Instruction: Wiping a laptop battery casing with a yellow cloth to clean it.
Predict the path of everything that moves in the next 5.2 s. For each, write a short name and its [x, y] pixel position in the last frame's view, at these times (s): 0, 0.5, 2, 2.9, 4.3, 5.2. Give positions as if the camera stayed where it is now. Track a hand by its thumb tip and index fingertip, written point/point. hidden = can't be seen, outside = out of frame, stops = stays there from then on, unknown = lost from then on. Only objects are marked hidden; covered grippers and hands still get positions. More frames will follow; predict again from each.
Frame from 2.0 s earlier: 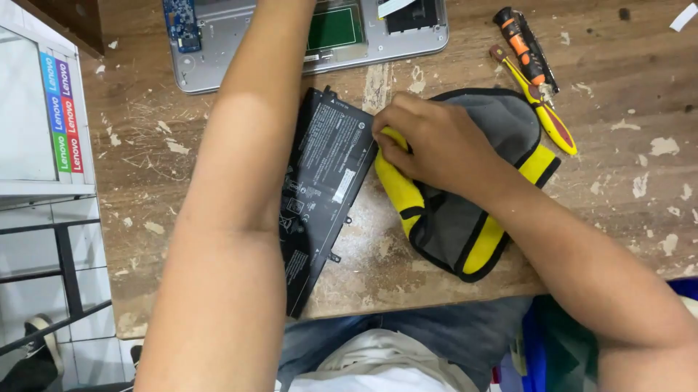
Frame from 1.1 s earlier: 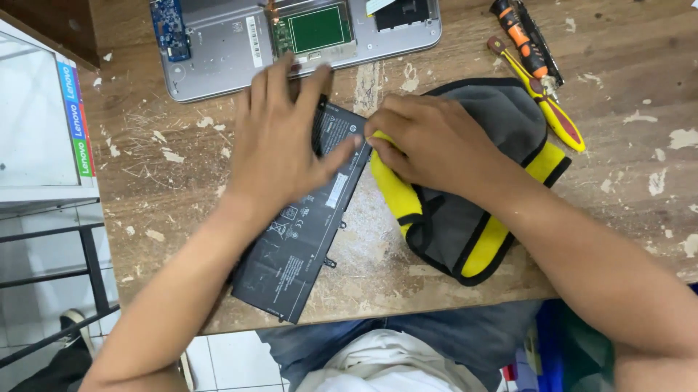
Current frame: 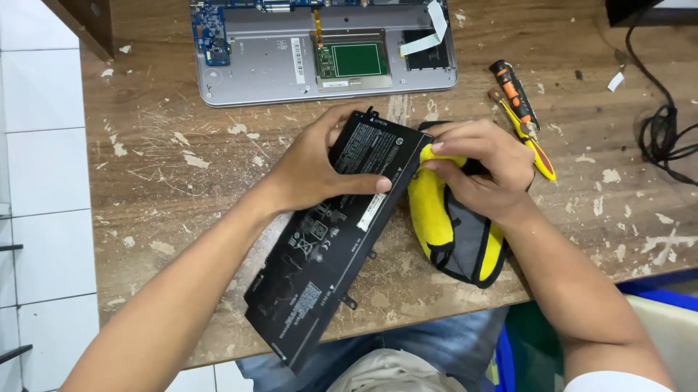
black laptop battery: [335, 232] [322, 242] [341, 225] [343, 210] [338, 221] [348, 217]
left hand: [391, 193]/[367, 102] [393, 163]/[370, 107] [377, 135]/[348, 96] [375, 125]/[356, 102] [377, 133]/[357, 99] [377, 125]/[356, 110]
right hand: [425, 160]/[438, 151] [432, 142]/[432, 145] [415, 134]/[418, 125] [412, 139]/[420, 136] [416, 137]/[424, 127] [409, 151]/[412, 156]

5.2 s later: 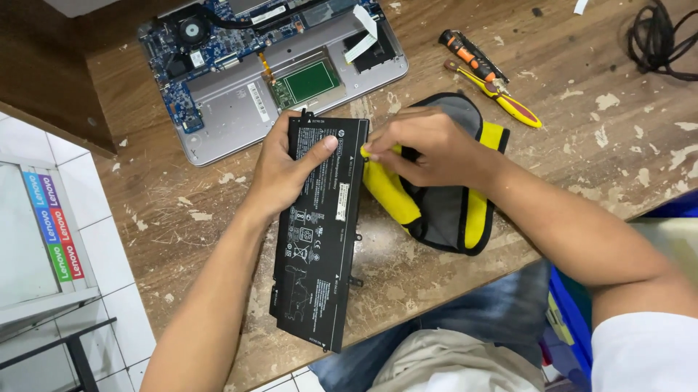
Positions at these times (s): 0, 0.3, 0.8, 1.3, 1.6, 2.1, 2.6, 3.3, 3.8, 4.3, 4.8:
left hand: [336, 136]/[319, 128] [337, 135]/[319, 125] [335, 139]/[315, 122] [336, 140]/[315, 121] [337, 139]/[316, 117] [334, 135]/[314, 121] [337, 133]/[318, 124] [338, 135]/[320, 125] [340, 137]/[320, 125] [346, 153]/[331, 130] [341, 144]/[324, 120]
right hand: [371, 148]/[375, 152] [373, 141]/[380, 142] [373, 143]/[380, 139] [376, 138]/[387, 136] [376, 133]/[388, 133] [371, 143]/[379, 149] [372, 130]/[369, 131] [367, 149]/[362, 150] [369, 132]/[365, 133] [379, 144]/[377, 136] [376, 153]/[375, 146]

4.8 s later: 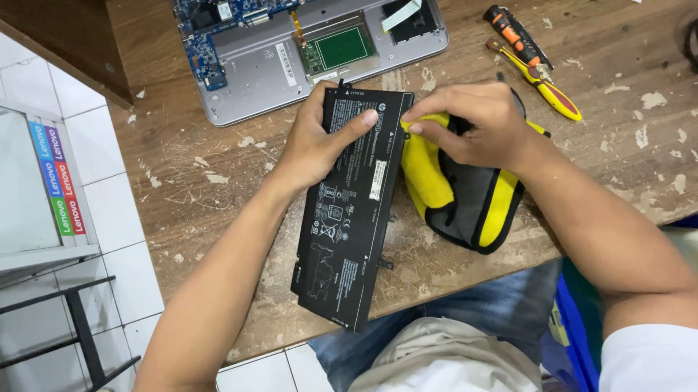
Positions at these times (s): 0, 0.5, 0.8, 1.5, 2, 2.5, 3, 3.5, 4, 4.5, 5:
black laptop battery: [352, 205] [354, 202] [355, 202] [353, 204] [353, 203] [355, 205] [343, 221] [350, 233] stops
left hand: [374, 115]/[354, 90] [375, 117]/[343, 84] [375, 114]/[328, 77] [373, 115]/[329, 77] [374, 117]/[344, 81] [379, 120]/[342, 79] [391, 153]/[382, 118] [413, 191]/[401, 157] [408, 184]/[397, 151] [404, 179]/[394, 149] [404, 175]/[396, 143]
right hand: [410, 129]/[409, 120] [415, 104]/[418, 100] [413, 112]/[414, 106] [409, 121]/[408, 117] [413, 116]/[413, 111] [425, 91]/[425, 86] [431, 132]/[425, 121] [415, 153]/[408, 148] [406, 145]/[399, 143] [400, 136]/[394, 134] [396, 126]/[393, 121]

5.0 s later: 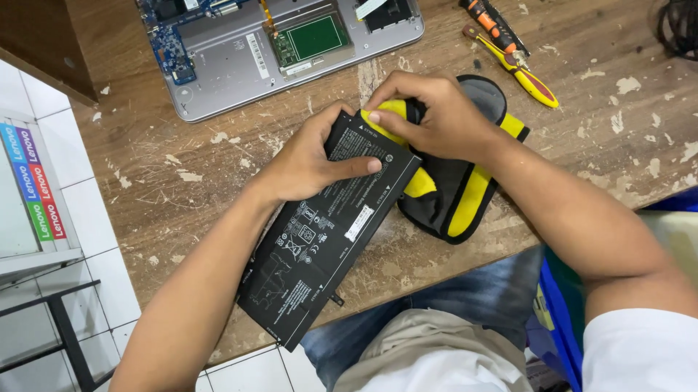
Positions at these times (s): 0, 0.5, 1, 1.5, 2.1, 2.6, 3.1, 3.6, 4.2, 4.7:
black laptop battery: [327, 224] [326, 224] [329, 225] [331, 225] [331, 226] [323, 219] [326, 206] [328, 204] [329, 202] [335, 193]
left hand: [378, 166]/[370, 134] [383, 171]/[371, 139] [390, 169]/[382, 129] [391, 172]/[377, 140] [392, 173]/[375, 142] [375, 165]/[358, 128] [354, 125]/[337, 104] [352, 118]/[337, 87] [351, 112]/[324, 78] [341, 99]/[324, 77]
right hand: [369, 117]/[366, 111] [372, 125]/[368, 117] [371, 115]/[372, 108] [383, 125]/[376, 116] [384, 133]/[375, 125] [415, 153]/[405, 147] [400, 87]/[397, 80] [386, 125]/[397, 114] [384, 121]/[391, 109] [377, 133]/[384, 126]

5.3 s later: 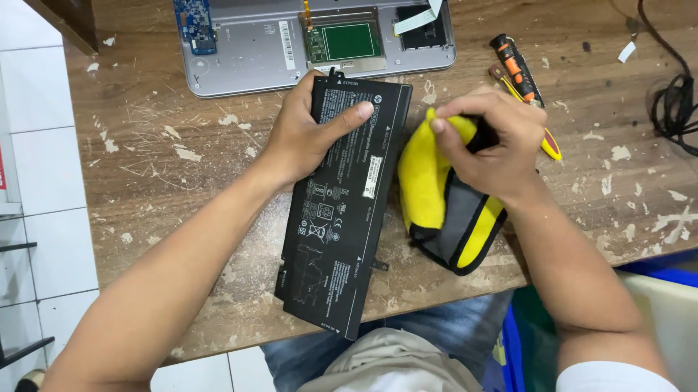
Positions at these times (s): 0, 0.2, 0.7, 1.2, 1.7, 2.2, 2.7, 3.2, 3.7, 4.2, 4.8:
black laptop battery: [344, 204] [342, 206] [345, 202] [345, 197] [347, 201] [349, 202] [366, 198] [366, 173] [356, 172] stops
yellow and gray cloth: [458, 191] [457, 194] [453, 195] [452, 195] [454, 187] [453, 191] [465, 193] [470, 189] [472, 195] [472, 193] [469, 189]
left hand: [372, 107]/[345, 72] [371, 109]/[317, 67] [376, 113]/[316, 68] [364, 101]/[343, 80] [373, 109]/[314, 63] [369, 107]/[350, 74] [368, 120]/[356, 75] [372, 123]/[345, 60] [383, 142]/[338, 52] [384, 145]/[344, 52] [381, 135]/[332, 52]
right hand: [435, 113]/[438, 116] [414, 132]/[416, 129] [405, 142]/[411, 137] [429, 126]/[427, 129] [432, 106]/[439, 111] [409, 141]/[419, 135] [426, 132]/[428, 128] [434, 109]/[442, 106] [417, 145]/[419, 146] [427, 112]/[437, 112] [442, 100]/[447, 102]

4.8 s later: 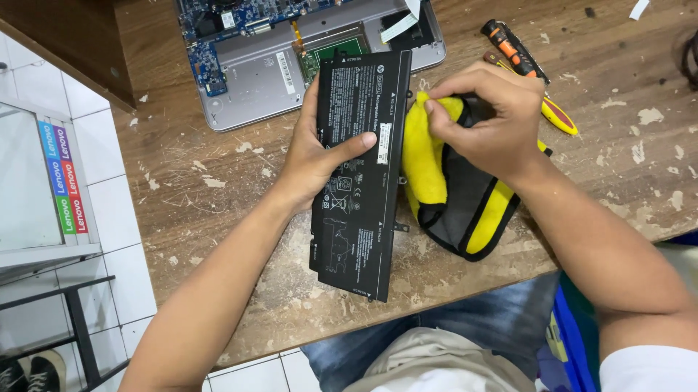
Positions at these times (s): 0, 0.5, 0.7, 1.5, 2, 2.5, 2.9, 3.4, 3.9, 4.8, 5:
black laptop battery: [359, 175] [356, 175] [355, 173] [352, 170] [348, 165] [358, 174] [355, 169] [356, 165] [356, 159] stops
left hand: [372, 140]/[323, 72] [372, 141]/[324, 70] [368, 136]/[319, 71] [369, 132]/[316, 71] [358, 123]/[318, 68] [373, 136]/[321, 73] [374, 135]/[321, 74] [360, 124]/[317, 72] [363, 121]/[318, 74] stops
right hand: [426, 97]/[430, 98] [402, 142]/[405, 138] [398, 163]/[398, 159] [401, 165]/[400, 162] [403, 157]/[405, 163] [403, 140]/[404, 137] [400, 139]/[403, 136] [406, 155]/[402, 161] [409, 157]/[410, 152] [429, 147]/[430, 143] [419, 138]/[427, 129]

